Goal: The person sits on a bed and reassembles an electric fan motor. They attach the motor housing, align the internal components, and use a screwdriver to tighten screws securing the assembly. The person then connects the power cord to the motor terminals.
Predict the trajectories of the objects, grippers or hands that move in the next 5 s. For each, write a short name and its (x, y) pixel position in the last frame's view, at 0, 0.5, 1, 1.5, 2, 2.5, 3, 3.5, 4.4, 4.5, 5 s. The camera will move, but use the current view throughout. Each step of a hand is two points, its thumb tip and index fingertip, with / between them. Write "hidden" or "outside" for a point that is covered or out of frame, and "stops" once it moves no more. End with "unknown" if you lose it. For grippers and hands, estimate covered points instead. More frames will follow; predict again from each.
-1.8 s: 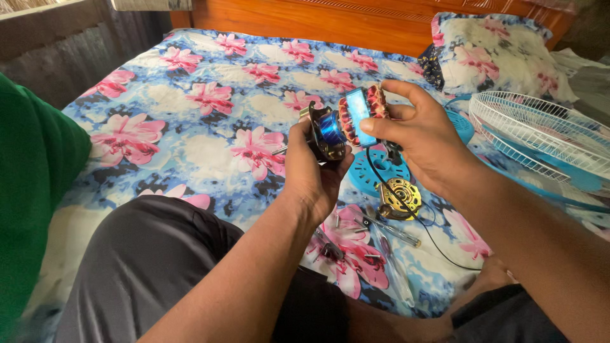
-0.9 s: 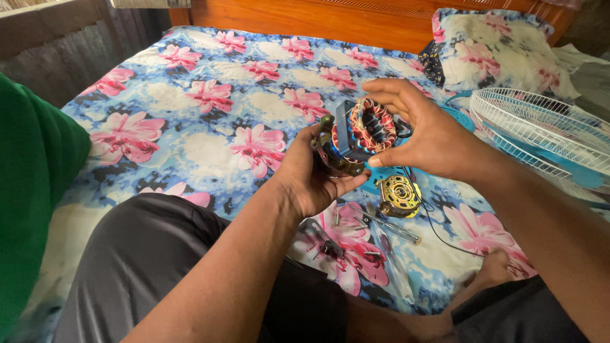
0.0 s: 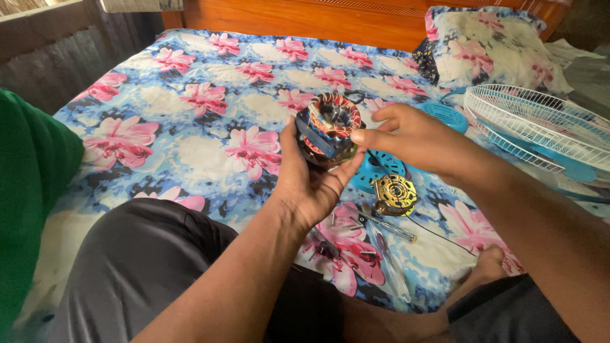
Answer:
motor stator with blue core and copper windings: (329, 124) (353, 123) (351, 131) (346, 150) (342, 155) (345, 142) stops
motor front housing with rotor and shaft: (322, 152) (328, 143) (328, 153) (322, 168) (318, 168) (331, 169) (328, 166) (330, 171) (317, 150) (315, 151) (321, 152)
left hand: (290, 117)/(342, 122) (311, 117)/(354, 125) (312, 124)/(359, 139) (310, 142)/(354, 157) (308, 137)/(352, 154) (308, 126)/(356, 151) (300, 125)/(353, 152) (304, 123)/(354, 156) (300, 118)/(347, 145) (300, 121)/(343, 144) (308, 128)/(344, 147)
right hand: (356, 137)/(372, 116) (358, 154)/(353, 115) (361, 163)/(353, 110) (355, 183)/(347, 129) (348, 186)/(347, 134) (354, 168)/(348, 126) (350, 166)/(351, 114) (350, 168)/(344, 121) (351, 167)/(350, 128) (352, 171)/(351, 129) (353, 171)/(356, 125)

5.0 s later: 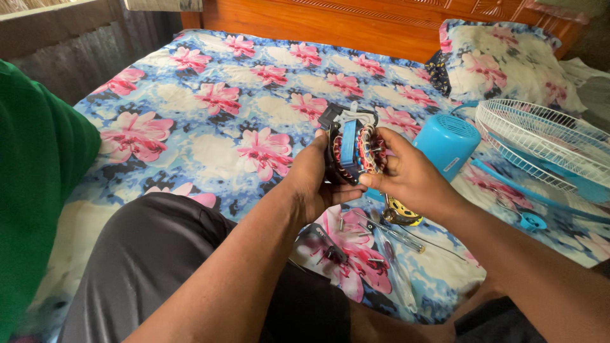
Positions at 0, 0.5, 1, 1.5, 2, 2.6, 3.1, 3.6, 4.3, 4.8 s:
motor stator with blue core and copper windings: (357, 148) (359, 146) (356, 145) (353, 152) (354, 153) (362, 149) (359, 150) (354, 152) (356, 142) (344, 146)
motor front housing with rotor and shaft: (333, 158) (333, 154) (331, 155) (327, 161) (328, 159) (334, 161) (333, 160) (326, 166) (334, 166) (333, 174)
left hand: (322, 134)/(356, 154) (322, 134)/(359, 153) (318, 134)/(354, 153) (315, 139)/(347, 154) (318, 135)/(345, 148) (327, 133)/(350, 154) (319, 137)/(354, 165) (313, 141)/(353, 165) (322, 139)/(361, 157) (316, 144)/(356, 155)
right hand: (365, 178)/(369, 133) (369, 172)/(372, 130) (366, 172)/(371, 128) (358, 183)/(370, 135) (354, 183)/(370, 137) (368, 168)/(360, 146) (368, 174)/(366, 135) (357, 181)/(368, 127) (358, 169)/(365, 112) (347, 175)/(358, 116)

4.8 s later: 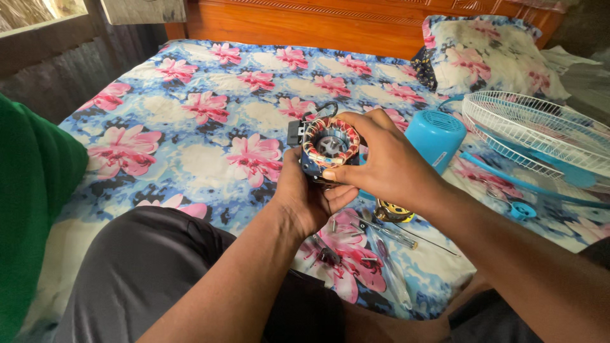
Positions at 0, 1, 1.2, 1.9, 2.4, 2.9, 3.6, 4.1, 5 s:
motor stator with blue core and copper windings: (329, 148) (343, 151) (335, 148) (264, 114) (319, 126) (335, 147) (328, 153) (340, 135) (340, 147)
motor front housing with rotor and shaft: (320, 175) (329, 178) (331, 172) (269, 142) (298, 142) (316, 144) (308, 152) (328, 164) (316, 148)
gold metal motor end cover: (394, 210) (394, 210) (394, 210) (435, 161) (364, 114) (356, 129) (344, 137) (368, 111) (392, 212)
left hand: (302, 147)/(342, 155) (324, 131)/(356, 158) (320, 133)/(345, 154) (246, 105)/(273, 113) (321, 126)/(310, 122) (331, 134)/(327, 125) (309, 133)/(312, 136) (310, 127)/(328, 126) (324, 136)/(326, 133)
right hand: (333, 177)/(340, 117) (340, 175)/(343, 131) (379, 169)/(378, 139) (425, 163)/(426, 157) (360, 104)/(367, 98) (344, 132)/(357, 112) (339, 149)/(352, 135) (378, 104)/(372, 110) (343, 152)/(341, 143)

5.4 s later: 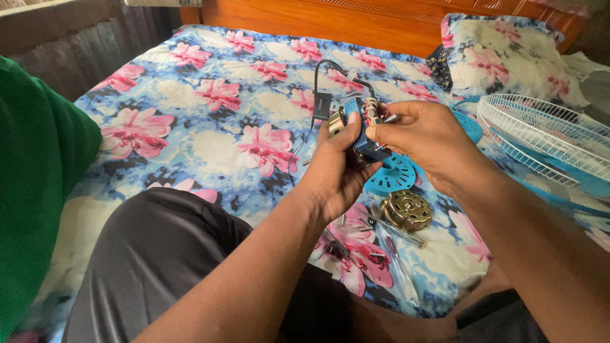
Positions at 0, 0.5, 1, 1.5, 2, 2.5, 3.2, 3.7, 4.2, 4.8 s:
motor stator with blue core and copper windings: (367, 128) (362, 130) (361, 129) (365, 133) (335, 123) (338, 123) (342, 139) (346, 147) (346, 160) (333, 155)
motor front housing with rotor and shaft: (339, 126) (343, 141) (342, 143) (335, 138) (334, 154) (337, 152) (335, 155) hidden hidden hidden
gold metal motor end cover: (407, 211) (407, 211) (407, 211) (407, 211) (407, 211) (410, 184) (372, 117) (370, 128) (371, 138) (361, 131)
left hand: (353, 113)/(351, 113) (350, 112)/(372, 120) (348, 111)/(367, 119) (345, 111)/(360, 120) (302, 108)/(346, 107) (317, 109)/(334, 106) (315, 109)/(354, 110) (331, 114)/(354, 115) (331, 125)/(358, 131) (315, 118)/(359, 123)
right hand: (374, 134)/(378, 114) (375, 140)/(375, 111) (370, 140)/(379, 105) (362, 132)/(370, 114) (416, 131)/(410, 120) (411, 202)/(407, 169) (362, 130)/(364, 118) (356, 139)/(369, 123) (358, 146)/(365, 128) (370, 131)/(362, 126)

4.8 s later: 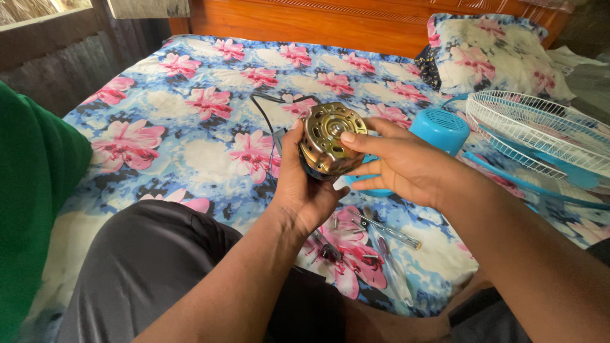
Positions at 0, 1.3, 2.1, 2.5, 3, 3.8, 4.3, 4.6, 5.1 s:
motor stator with blue core and copper windings: (316, 160) (279, 170) hidden hidden hidden hidden hidden hidden hidden
gold metal motor end cover: (335, 137) (291, 178) (304, 198) (306, 200) (305, 208) (304, 207) (311, 206) (314, 207) (314, 210)
left hand: (296, 124)/(340, 126) (300, 169)/(261, 153) (312, 192)/(282, 165) (315, 199)/(294, 172) (323, 200)/(303, 178) (312, 189)/(292, 169) (319, 197)/(307, 169) (321, 207)/(315, 174) (322, 205)/(319, 182)
right hand: (350, 135)/(344, 129) (356, 218)/(356, 215) (314, 181)/(314, 177) (318, 184)/(316, 182) (325, 193)/(320, 189) (355, 218)/(348, 214) (351, 198)/(351, 198) (326, 187)/(327, 184) (333, 189)/(324, 190)

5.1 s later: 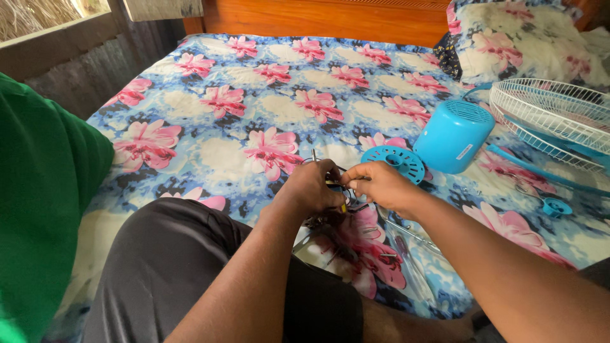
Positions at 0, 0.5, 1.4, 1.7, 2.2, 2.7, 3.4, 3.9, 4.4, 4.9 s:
gold metal motor end cover: (332, 207) (318, 202) (318, 195) (317, 196) (318, 200) (321, 199) stops
clear-handled tester screwdriver: (416, 237) (416, 237) (356, 195) (355, 194) (358, 190) (362, 191) (366, 191) stops
left hand: (339, 202)/(336, 178) (321, 180)/(311, 170) (318, 168)/(307, 168) (319, 171)/(307, 169) (325, 178)/(306, 167) (322, 178)/(313, 169) (324, 177)/(318, 166) (321, 166)/(314, 165) (312, 165)/(307, 161) (316, 161)/(311, 163)
right hand: (351, 185)/(342, 186) (394, 178)/(389, 179) (353, 192)/(346, 194) (351, 200)/(343, 193) (355, 196)/(344, 191) (361, 197)/(354, 187) (360, 195)/(358, 197) (355, 203)/(356, 195) stops

